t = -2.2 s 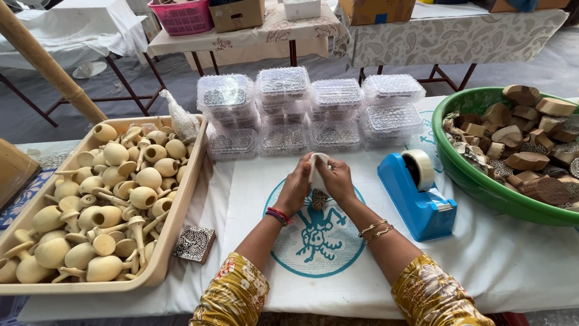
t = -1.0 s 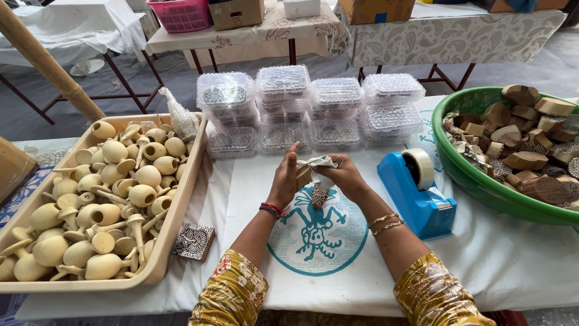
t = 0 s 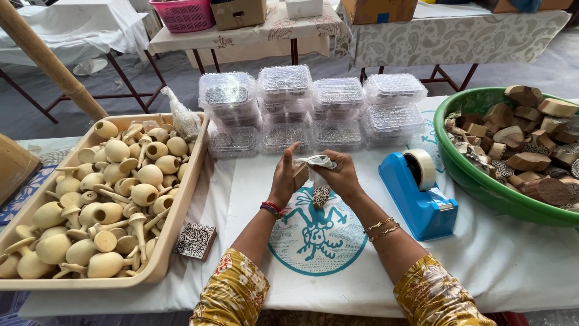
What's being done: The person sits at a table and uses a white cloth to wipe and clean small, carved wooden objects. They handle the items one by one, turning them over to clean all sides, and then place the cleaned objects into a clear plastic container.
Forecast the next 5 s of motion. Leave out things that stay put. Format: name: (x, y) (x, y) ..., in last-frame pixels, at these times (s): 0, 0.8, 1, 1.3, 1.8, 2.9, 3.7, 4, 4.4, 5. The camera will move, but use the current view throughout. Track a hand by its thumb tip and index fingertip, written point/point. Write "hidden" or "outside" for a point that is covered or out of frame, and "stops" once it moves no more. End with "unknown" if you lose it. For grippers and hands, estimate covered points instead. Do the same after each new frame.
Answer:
white cloth: (319, 163) (313, 164) (314, 165) (309, 166) (305, 165) (320, 162) (331, 155) (324, 159) (322, 159) (327, 160)
carved wooden printing block: (300, 174) (298, 171) (299, 170) (300, 169) (300, 180) (293, 156) (309, 156) (309, 162) stops
left hand: (287, 153)/(297, 144) (290, 153)/(298, 146) (292, 153)/(300, 146) (289, 153)/(301, 147) (295, 159)/(306, 160) (291, 148)/(286, 140) (310, 160)/(308, 146) (319, 169)/(316, 153) stops
right hand: (310, 166)/(309, 163) (306, 171)/(304, 160) (307, 169)/(306, 156) (304, 175)/(302, 154) (301, 177)/(302, 149) (310, 170)/(313, 157) (319, 161)/(321, 147) (316, 166)/(315, 147) (316, 166)/(312, 146) (316, 165)/(316, 153)

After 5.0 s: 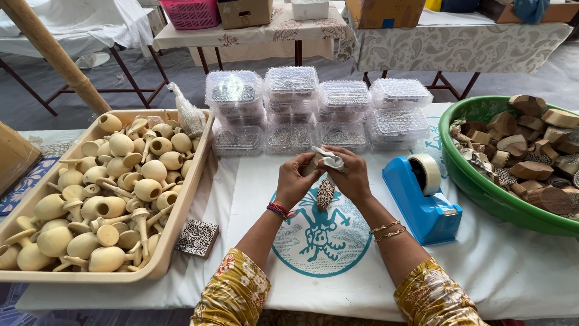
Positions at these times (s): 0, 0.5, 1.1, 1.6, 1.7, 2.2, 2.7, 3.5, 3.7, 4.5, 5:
left hand: (326, 169)/(320, 155) (325, 168)/(320, 156) (320, 167)/(316, 155) (317, 165)/(312, 151) (318, 165)/(312, 152) (318, 168)/(313, 153) (314, 167)/(314, 155) (315, 164)/(314, 155) (311, 160)/(309, 152) (319, 163)/(311, 153) (319, 163)/(311, 154)

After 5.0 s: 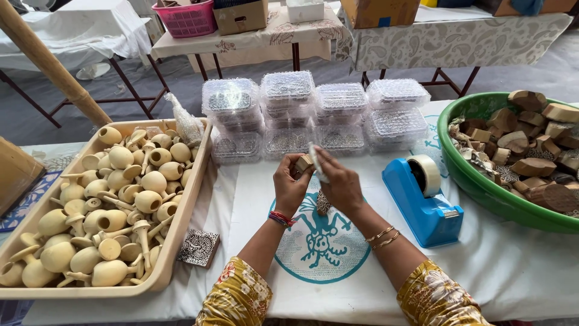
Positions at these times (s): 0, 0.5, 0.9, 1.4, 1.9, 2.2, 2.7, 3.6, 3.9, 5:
white cloth: (318, 163) (314, 174) (349, 154) (327, 159) (313, 167) (303, 179) (311, 174) (295, 190) (315, 173) (335, 157)
carved wooden printing block: (303, 165) (305, 174) (320, 170) (306, 163) (305, 168) (287, 168) (303, 184) (282, 170) (310, 188) (299, 180)
left hand: (314, 167)/(306, 158) (313, 171)/(308, 164) (306, 163)/(313, 161) (312, 165)/(309, 154) (294, 163)/(309, 164) (264, 152)/(290, 160) (284, 155)/(304, 166) (264, 154)/(286, 161) (293, 159)/(312, 167) (324, 210)/(308, 191)
right hand: (321, 174)/(314, 151) (316, 176)/(309, 161) (348, 145)/(359, 132) (322, 162)/(327, 149) (305, 173)/(306, 158) (305, 188)/(293, 170) (314, 178)/(301, 164) (295, 197)/(289, 185) (309, 177)/(308, 163) (332, 154)/(332, 149)

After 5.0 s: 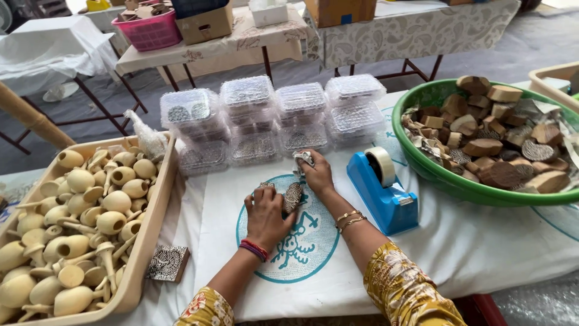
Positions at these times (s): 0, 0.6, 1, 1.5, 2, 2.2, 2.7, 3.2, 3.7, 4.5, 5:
white cloth: (303, 160) (258, 177) (277, 174) (271, 174) (274, 174) (263, 183) (279, 173) (275, 180) (258, 191) (263, 180) (257, 190)
carved wooden printing block: (266, 188) (264, 209) stops
carved wooden printing block: (292, 197) (250, 174) (265, 191) (261, 195) (265, 195) (254, 190) (261, 192) (255, 191) (244, 179) (259, 195) (248, 180)
left hand: (297, 215)/(279, 198) (240, 174)/(253, 169) (256, 175)/(271, 172) (254, 174)/(268, 172) (256, 175)/(270, 175) (246, 174)/(261, 171) (256, 173)/(271, 173) (251, 174)/(266, 171) (240, 174)/(256, 170) (248, 180)/(263, 178) (244, 176)/(258, 173)
right hand: (299, 158)/(299, 153) (261, 182)/(255, 167) (274, 181)/(267, 164) (271, 182)/(266, 165) (273, 181)/(268, 172) (263, 192)/(257, 183) (270, 180)/(268, 162) (270, 182)/(264, 173) (263, 199)/(254, 186) (268, 186)/(261, 171) (264, 197)/(257, 184)

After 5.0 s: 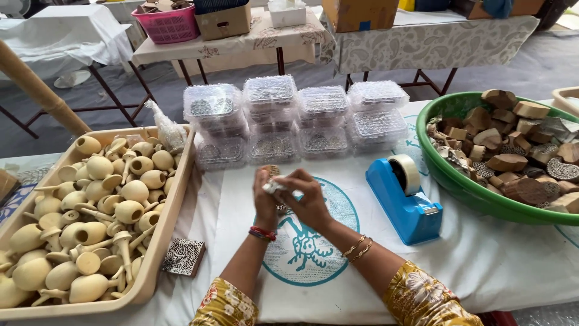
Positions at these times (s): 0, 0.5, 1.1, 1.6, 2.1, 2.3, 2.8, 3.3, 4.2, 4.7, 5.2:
white cloth: (273, 187) (262, 194) (269, 194) (288, 176) (300, 168) (279, 184) (293, 174) (301, 171) (287, 189) (299, 177) (301, 163)
carved wooden printing block: (271, 176) (252, 176) (259, 177) (276, 178) (292, 181) (265, 173) (285, 180) (295, 184) (271, 175) (293, 187) (290, 184)
left hand: (260, 172)/(274, 170) (241, 171)/(255, 164) (247, 170)/(259, 164) (269, 170)/(274, 167) (286, 177)/(289, 172) (260, 171)/(265, 167) (277, 174)/(282, 170) (282, 175)/(292, 174) (264, 169)/(276, 166) (284, 174)/(296, 178) (291, 177)/(293, 174)
right hand: (279, 194)/(274, 180) (268, 199)/(263, 187) (273, 199)/(267, 187) (286, 180)/(286, 179) (299, 169)/(296, 170) (281, 187)/(281, 187) (290, 176)/(291, 174) (298, 170)/(300, 173) (283, 186)/(288, 187) (296, 172)/(301, 175) (298, 162)/(302, 165)

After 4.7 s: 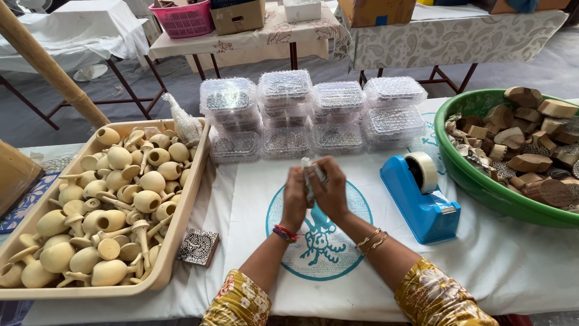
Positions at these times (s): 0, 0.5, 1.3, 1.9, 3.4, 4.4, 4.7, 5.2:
white cloth: (311, 174) (314, 161) (314, 166) (315, 165) (312, 169) (313, 168) (298, 175) (312, 171)
carved wooden printing block: (305, 184) (303, 181) (306, 180) (302, 171) (301, 173) (295, 172) (286, 165) (300, 172)
left hand: (297, 171)/(308, 175) (304, 174)/(306, 171) (301, 172)/(309, 168) (306, 172)/(302, 157) (292, 173)/(305, 171) (297, 173)/(299, 165) (282, 166)/(289, 166) (293, 169)/(300, 156)
right hand: (309, 169)/(313, 172) (311, 159)/(315, 162) (314, 162)/(314, 163) (314, 164)/(313, 165) (311, 168)/(313, 168) (310, 165)/(310, 168) (297, 174)/(297, 176) (310, 166)/(311, 166)

